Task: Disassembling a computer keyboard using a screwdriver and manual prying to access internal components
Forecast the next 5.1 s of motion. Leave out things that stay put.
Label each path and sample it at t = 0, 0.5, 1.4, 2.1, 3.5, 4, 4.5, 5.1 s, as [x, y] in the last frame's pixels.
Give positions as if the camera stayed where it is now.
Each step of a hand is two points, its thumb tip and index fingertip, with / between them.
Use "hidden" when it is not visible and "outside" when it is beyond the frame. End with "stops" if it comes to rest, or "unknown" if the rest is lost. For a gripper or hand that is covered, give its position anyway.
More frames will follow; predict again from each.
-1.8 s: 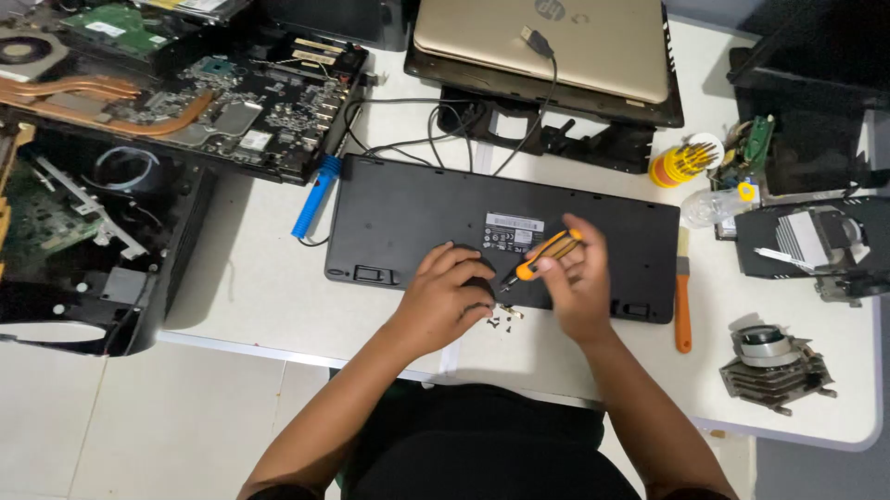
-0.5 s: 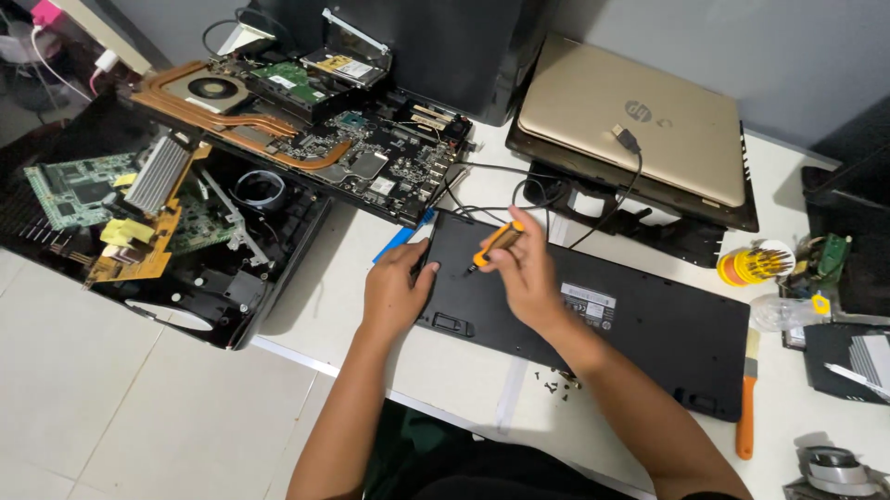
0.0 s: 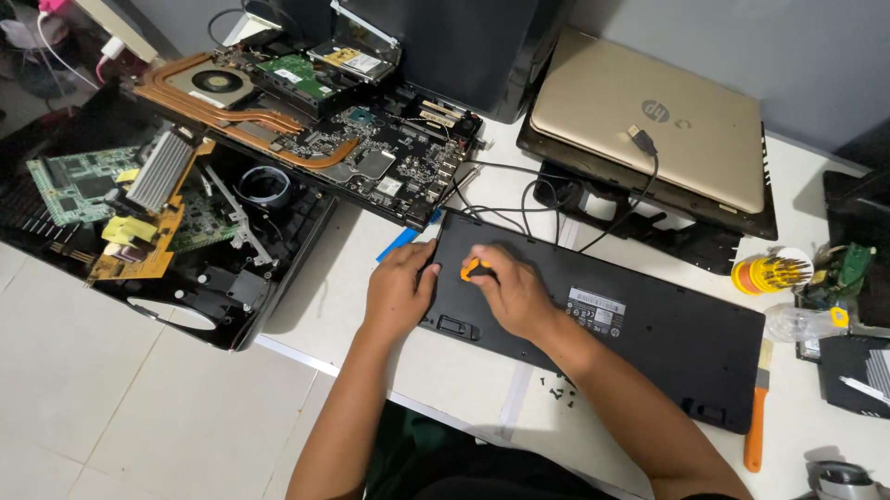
orange and black screwdriver: [477, 269] [456, 271] [481, 268] [465, 279] hidden hidden [479, 264] [499, 248]
left hand: [435, 265]/[434, 242] [437, 264]/[435, 241] [415, 265]/[434, 243] [455, 279]/[472, 263] [468, 284]/[465, 270] [467, 284]/[463, 264] [457, 272]/[471, 256] [460, 283]/[459, 279]
right hand: [476, 276]/[475, 243] [456, 272]/[440, 254] [487, 266]/[485, 249] [469, 275]/[457, 262] [454, 277]/[449, 267] [465, 271]/[457, 264] [480, 263]/[481, 233] [510, 248]/[523, 216]

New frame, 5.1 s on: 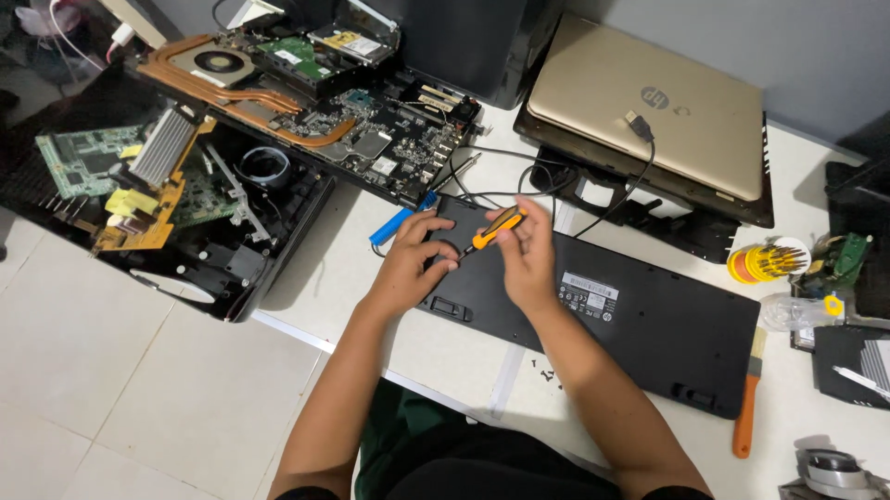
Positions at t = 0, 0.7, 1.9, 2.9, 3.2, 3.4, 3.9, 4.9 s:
orange and black screwdriver: [494, 229] [595, 253] [612, 414] [741, 354] [739, 355] [747, 357] [740, 290] [687, 233]
left hand: [455, 264]/[454, 259] [525, 375]/[528, 367] [545, 368]/[546, 360] [455, 268]/[424, 226] [465, 254]/[429, 216] [464, 257]/[429, 219] [462, 262]/[431, 219] [477, 350]/[483, 261]
right hand: [504, 230]/[518, 198] [611, 243]/[617, 217] [612, 417]/[604, 404] [716, 340]/[756, 332] [718, 340]/[751, 336] [719, 341]/[752, 331] [737, 280]/[738, 279] [662, 226]/[680, 222]

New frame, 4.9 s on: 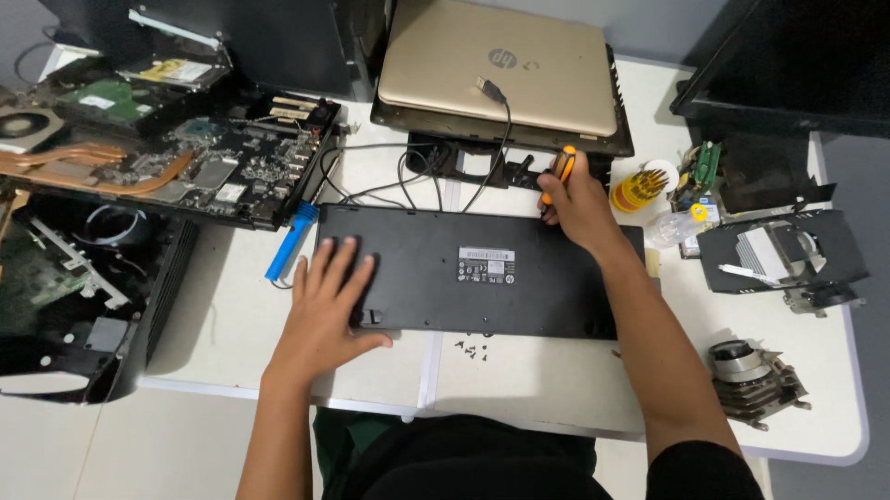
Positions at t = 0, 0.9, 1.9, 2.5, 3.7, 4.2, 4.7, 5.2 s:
orange and black screwdriver: [556, 181] [482, 307] [446, 317] [452, 315] [525, 304] [529, 295] [538, 291] [386, 293]
left hand: [392, 348]/[371, 260] [397, 333]/[394, 285] [383, 330]/[373, 320] [381, 331]/[368, 323] [388, 331]/[369, 323] [388, 333]/[366, 326] [386, 335]/[367, 326] [337, 328]/[304, 287]
right hand: [531, 180]/[549, 172] [465, 320]/[474, 295] [430, 328]/[434, 310] [437, 327]/[444, 306] [504, 311]/[527, 292] [517, 295]/[537, 279] [520, 288]/[528, 271] [380, 302]/[364, 290]

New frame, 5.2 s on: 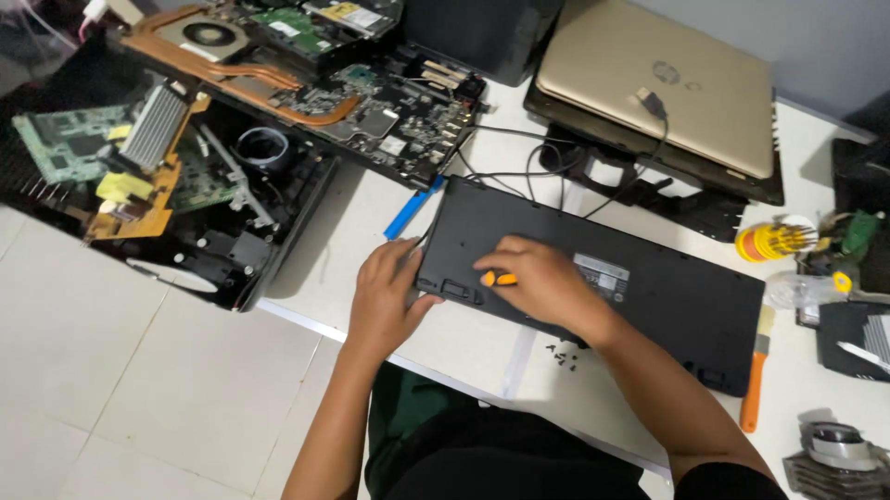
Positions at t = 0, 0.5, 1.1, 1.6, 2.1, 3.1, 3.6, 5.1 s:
black computer keyboard: [591, 285] [585, 281] [587, 282] [589, 280] [590, 281] [588, 285] [590, 284] [647, 265]
orange and black screwdriver: [499, 279] [476, 315] [488, 315] [518, 310] [483, 284] [488, 310] [475, 313] [789, 361]
left hand: [441, 299]/[421, 252] [442, 292]/[417, 259] [440, 294]/[417, 263] [442, 293]/[420, 263] [441, 292]/[418, 262] [439, 295]/[418, 264] [440, 292]/[416, 263] [476, 231]/[476, 203]
right hand: [491, 286]/[479, 271] [482, 307]/[475, 294] [492, 322]/[471, 295] [493, 316]/[469, 287] [461, 306]/[444, 280] [493, 311]/[483, 301] [481, 309]/[472, 297] [750, 342]/[794, 327]

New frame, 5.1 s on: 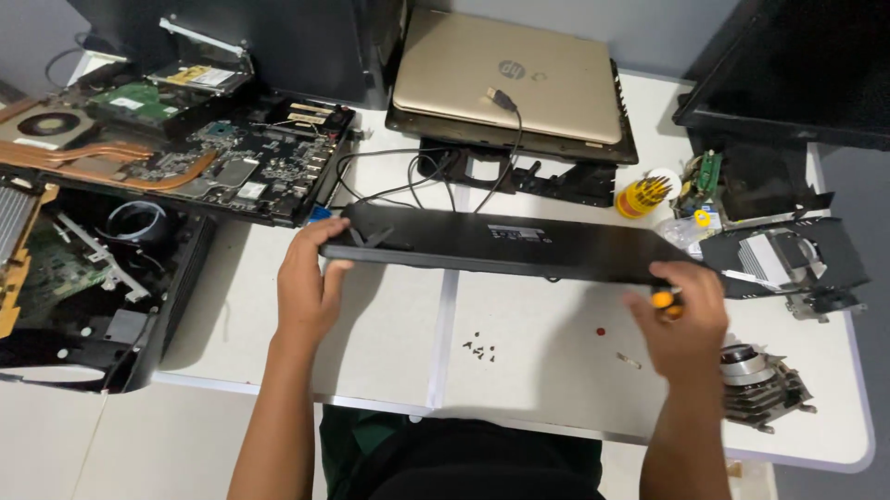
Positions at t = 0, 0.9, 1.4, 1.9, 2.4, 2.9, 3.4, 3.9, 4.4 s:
black computer keyboard: [512, 246] [527, 235] [527, 256] [530, 257] [544, 271] [540, 255] [549, 239] stops
orange and black screwdriver: [666, 301] [563, 336] stops
left hand: [344, 254]/[341, 227] [352, 227]/[340, 199] [350, 273]/[348, 247] [332, 292]/[295, 237] [352, 275]/[329, 229] [362, 238]/[341, 201] [475, 239]/[491, 218] [487, 236]/[502, 214] [492, 241]/[509, 221]
right hand: [626, 293]/[655, 270] [584, 317]/[593, 307] [724, 258]/[684, 256] [724, 319]/[761, 275] [681, 295]/[718, 267] [683, 278]/[718, 260] [557, 245]/[560, 215] [531, 216]/[537, 212] [543, 217]/[540, 225]

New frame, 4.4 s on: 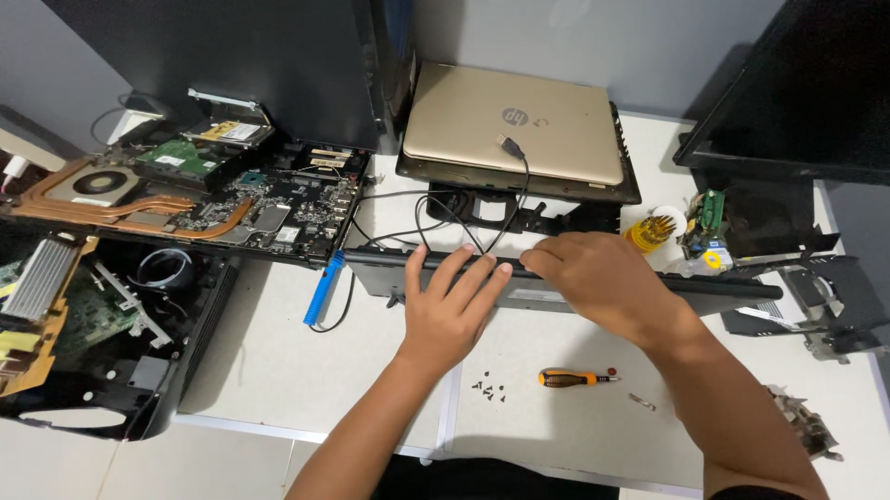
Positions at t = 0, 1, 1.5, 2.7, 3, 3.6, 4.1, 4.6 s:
black computer keyboard: [553, 285] [552, 282] [549, 282] [549, 288] [550, 303] [522, 318] [514, 325] [526, 314]
left hand: [494, 288]/[510, 268] [504, 284]/[509, 259] [499, 288]/[504, 264] [489, 289]/[494, 296] [492, 305]/[494, 311] [495, 323]/[492, 337] stops
right hand: [544, 262]/[541, 270] [540, 247]/[544, 271] [536, 253]/[546, 278] [527, 281]/[547, 294] [510, 289]/[519, 283] [402, 321]/[340, 312] [393, 313]/[359, 306] [446, 262]/[442, 247]

